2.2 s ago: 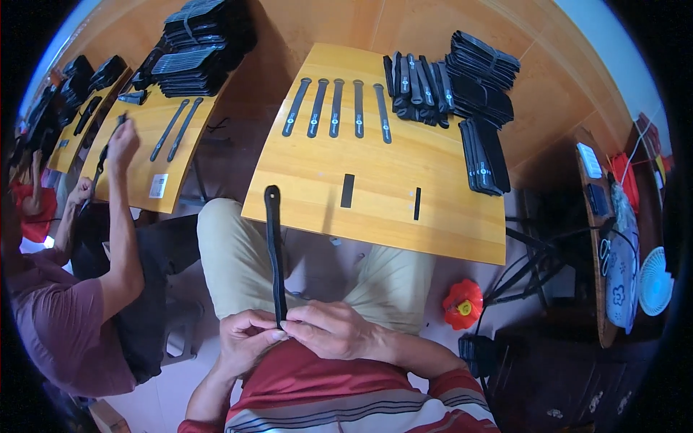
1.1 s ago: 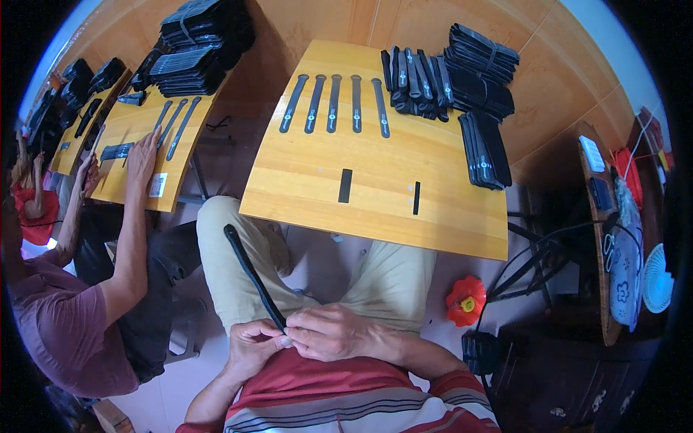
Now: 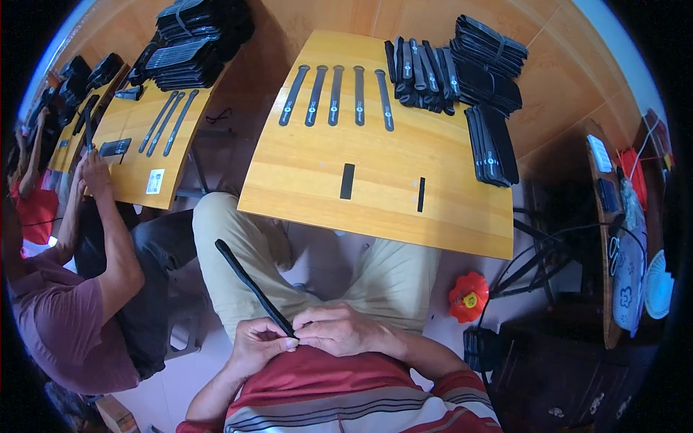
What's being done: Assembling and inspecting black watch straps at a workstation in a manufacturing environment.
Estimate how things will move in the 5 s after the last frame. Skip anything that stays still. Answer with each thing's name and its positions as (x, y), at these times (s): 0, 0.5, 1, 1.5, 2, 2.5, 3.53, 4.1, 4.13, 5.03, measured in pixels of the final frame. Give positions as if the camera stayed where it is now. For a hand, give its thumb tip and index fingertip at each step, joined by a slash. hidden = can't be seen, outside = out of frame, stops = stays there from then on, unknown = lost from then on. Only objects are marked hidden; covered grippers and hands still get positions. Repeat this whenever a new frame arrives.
black strap stack: (254, 289) (256, 289) (243, 282) (267, 267) (279, 268) (282, 280) (302, 314) (314, 325) (311, 332) (263, 312)
left hand: (291, 341)/(287, 338) (295, 343)/(291, 339) (291, 332)/(286, 327) (285, 321)/(280, 316) (282, 322)/(278, 321) (286, 329)/(280, 328) (293, 342)/(290, 349) (278, 351)/(269, 356) (271, 355)/(263, 360) (211, 333)/(215, 346)
right hand: (304, 343)/(298, 334) (308, 342)/(302, 336) (304, 332)/(301, 321) (292, 321)/(298, 317) (293, 321)/(300, 320) (291, 335)/(300, 320) (305, 340)/(314, 339) (313, 351)/(333, 342) (323, 350)/(341, 344) (504, 193)/(503, 187)

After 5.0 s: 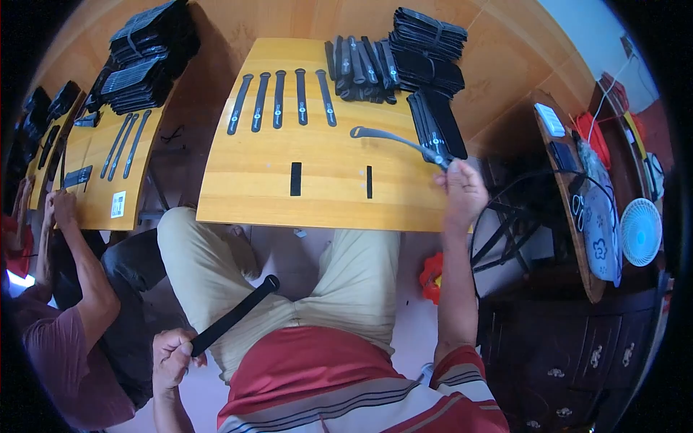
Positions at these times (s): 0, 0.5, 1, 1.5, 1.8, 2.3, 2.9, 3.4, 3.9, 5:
black strap stack: (233, 317) (251, 309) (299, 286) (282, 296) (279, 296) (272, 292) (266, 291) (258, 287) (272, 284) (258, 281)
dark strap with white logo: (401, 141) (381, 151) stops
left hand: (188, 344)/(194, 359) (213, 335)/(213, 348) (271, 325)/(265, 336) (273, 322)/(272, 331) (277, 323)/(275, 331) (278, 323)/(274, 329) (277, 322)/(273, 326) (280, 323)/(278, 324) (283, 322)/(281, 328) (283, 320)/(279, 321)
right hand: (451, 168)/(450, 163) (413, 178)/(417, 183) (281, 326)/(276, 314) (280, 326)/(277, 318) (283, 326)/(280, 318) (284, 326)/(283, 317) (283, 324)/(281, 315) (285, 316)/(274, 299) (286, 323)/(283, 311) (287, 318)/(281, 304)

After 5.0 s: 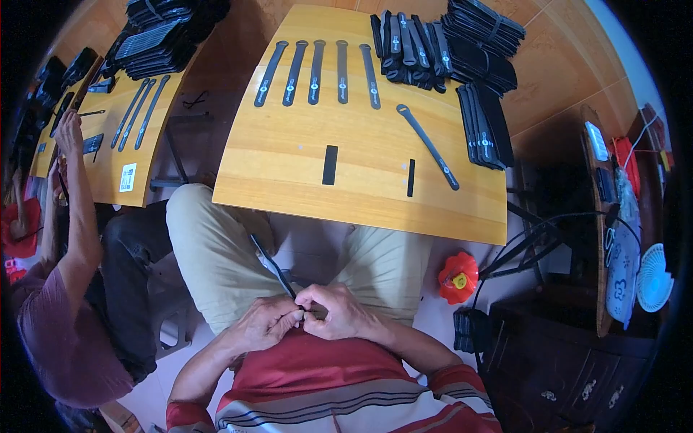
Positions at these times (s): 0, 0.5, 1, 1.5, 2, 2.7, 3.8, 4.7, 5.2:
black strap stack: (277, 273) (280, 269) (280, 264) (296, 273) (302, 275) (307, 307) (307, 282) (302, 281) (301, 279)
left hand: (301, 317)/(295, 317) (301, 314)/(295, 314) (305, 305)/(299, 306) (312, 315)/(305, 316) (308, 309)/(298, 309) (295, 323)/(294, 337) (292, 297)/(295, 316) stops
right hand: (305, 314)/(300, 300) (309, 311)/(306, 298) (312, 303)/(313, 296) (317, 315)/(315, 303) (312, 309)/(318, 304) (310, 328)/(316, 326) (305, 306)/(308, 302) stops

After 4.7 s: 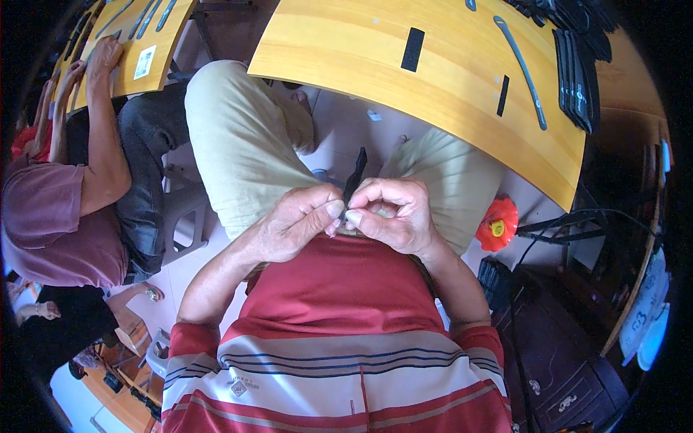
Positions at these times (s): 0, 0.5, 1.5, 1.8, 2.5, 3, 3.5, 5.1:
black strap stack: (353, 184) (351, 182) (350, 179) (349, 180) (349, 178) (356, 184) (348, 193) (296, 202)
left hand: (338, 206)/(331, 226) (334, 205)/(331, 223) (335, 204)/(333, 221) (335, 204)/(334, 221) (334, 204)/(331, 220) (341, 220)/(326, 229) (349, 242)/(332, 235) (231, 216)/(228, 233)
right hand: (353, 218)/(353, 211) (351, 216)/(351, 210) (350, 214)/(350, 208) (350, 215)/(351, 206) (349, 215)/(353, 207) (353, 229)/(359, 221) (352, 244)/(361, 239) (591, 268)/(595, 256)

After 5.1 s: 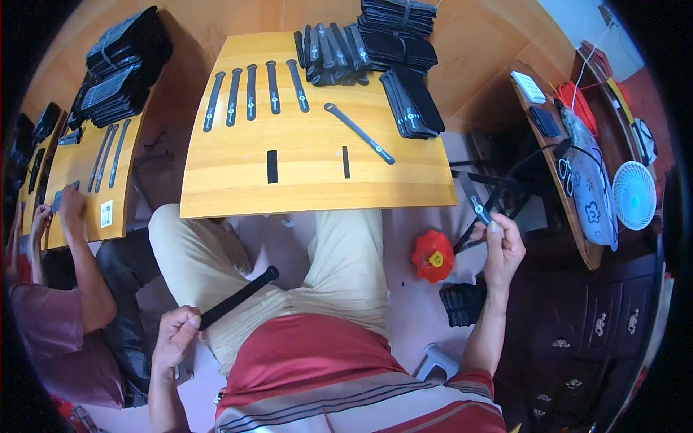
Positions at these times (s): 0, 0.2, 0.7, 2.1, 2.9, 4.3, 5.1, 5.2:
black strap stack: (237, 299) (253, 304) (260, 300) (280, 293) (274, 289) stops
dark strap with white logo: (473, 197) (453, 189) (398, 131) (387, 131) stops
left hand: (196, 317)/(198, 333) (214, 322)/(215, 337) (223, 318)/(224, 332) (281, 311)/(276, 318) (283, 311)/(278, 312) stops
right hand: (492, 224)/(490, 213) (474, 205)/(470, 198) (420, 152)/(417, 149) (284, 312)/(280, 301) (288, 311)/(283, 301) (291, 309)/(288, 303) stops

